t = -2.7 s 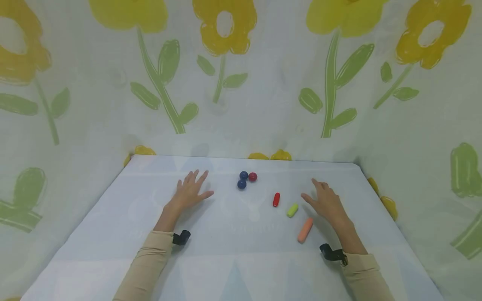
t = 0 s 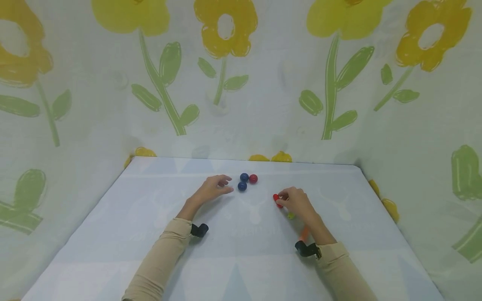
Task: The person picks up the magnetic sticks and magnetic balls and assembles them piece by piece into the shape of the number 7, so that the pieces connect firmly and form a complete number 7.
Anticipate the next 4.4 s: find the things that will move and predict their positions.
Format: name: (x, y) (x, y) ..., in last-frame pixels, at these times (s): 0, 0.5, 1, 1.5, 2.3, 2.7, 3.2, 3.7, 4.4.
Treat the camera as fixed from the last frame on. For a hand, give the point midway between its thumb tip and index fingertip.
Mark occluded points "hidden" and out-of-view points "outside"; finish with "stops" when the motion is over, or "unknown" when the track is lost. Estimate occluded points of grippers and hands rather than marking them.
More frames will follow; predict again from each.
left hand: (231, 186) (234, 185) (237, 185) (240, 185) (242, 187) (242, 187) (241, 190) (242, 194) (242, 195)

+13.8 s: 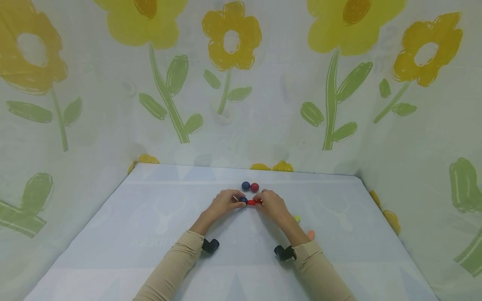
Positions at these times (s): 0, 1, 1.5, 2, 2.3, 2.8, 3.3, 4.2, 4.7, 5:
right hand: (254, 204) (259, 199) (260, 197) (258, 193) (256, 191) (254, 187) (253, 187) (253, 188) stops

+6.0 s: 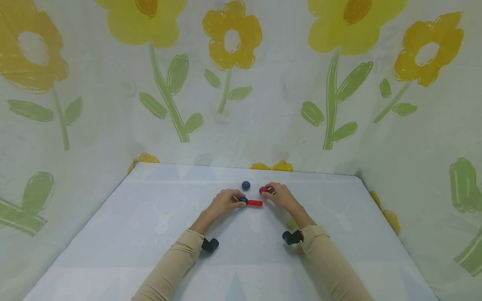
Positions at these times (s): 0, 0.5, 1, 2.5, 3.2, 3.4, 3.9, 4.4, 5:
red magnetic ball: (263, 191) (265, 192) (266, 195) (268, 202) stops
right hand: (261, 193) (263, 194) (264, 197) (266, 204) stops

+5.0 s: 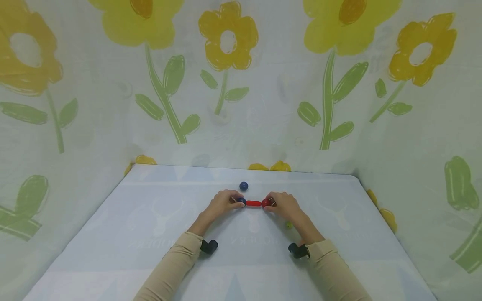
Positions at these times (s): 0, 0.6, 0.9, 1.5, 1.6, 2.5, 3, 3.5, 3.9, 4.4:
right hand: (264, 207) (263, 207) (264, 207) (264, 206) (264, 206) (266, 204) (275, 207) (293, 220) (305, 226) (307, 231)

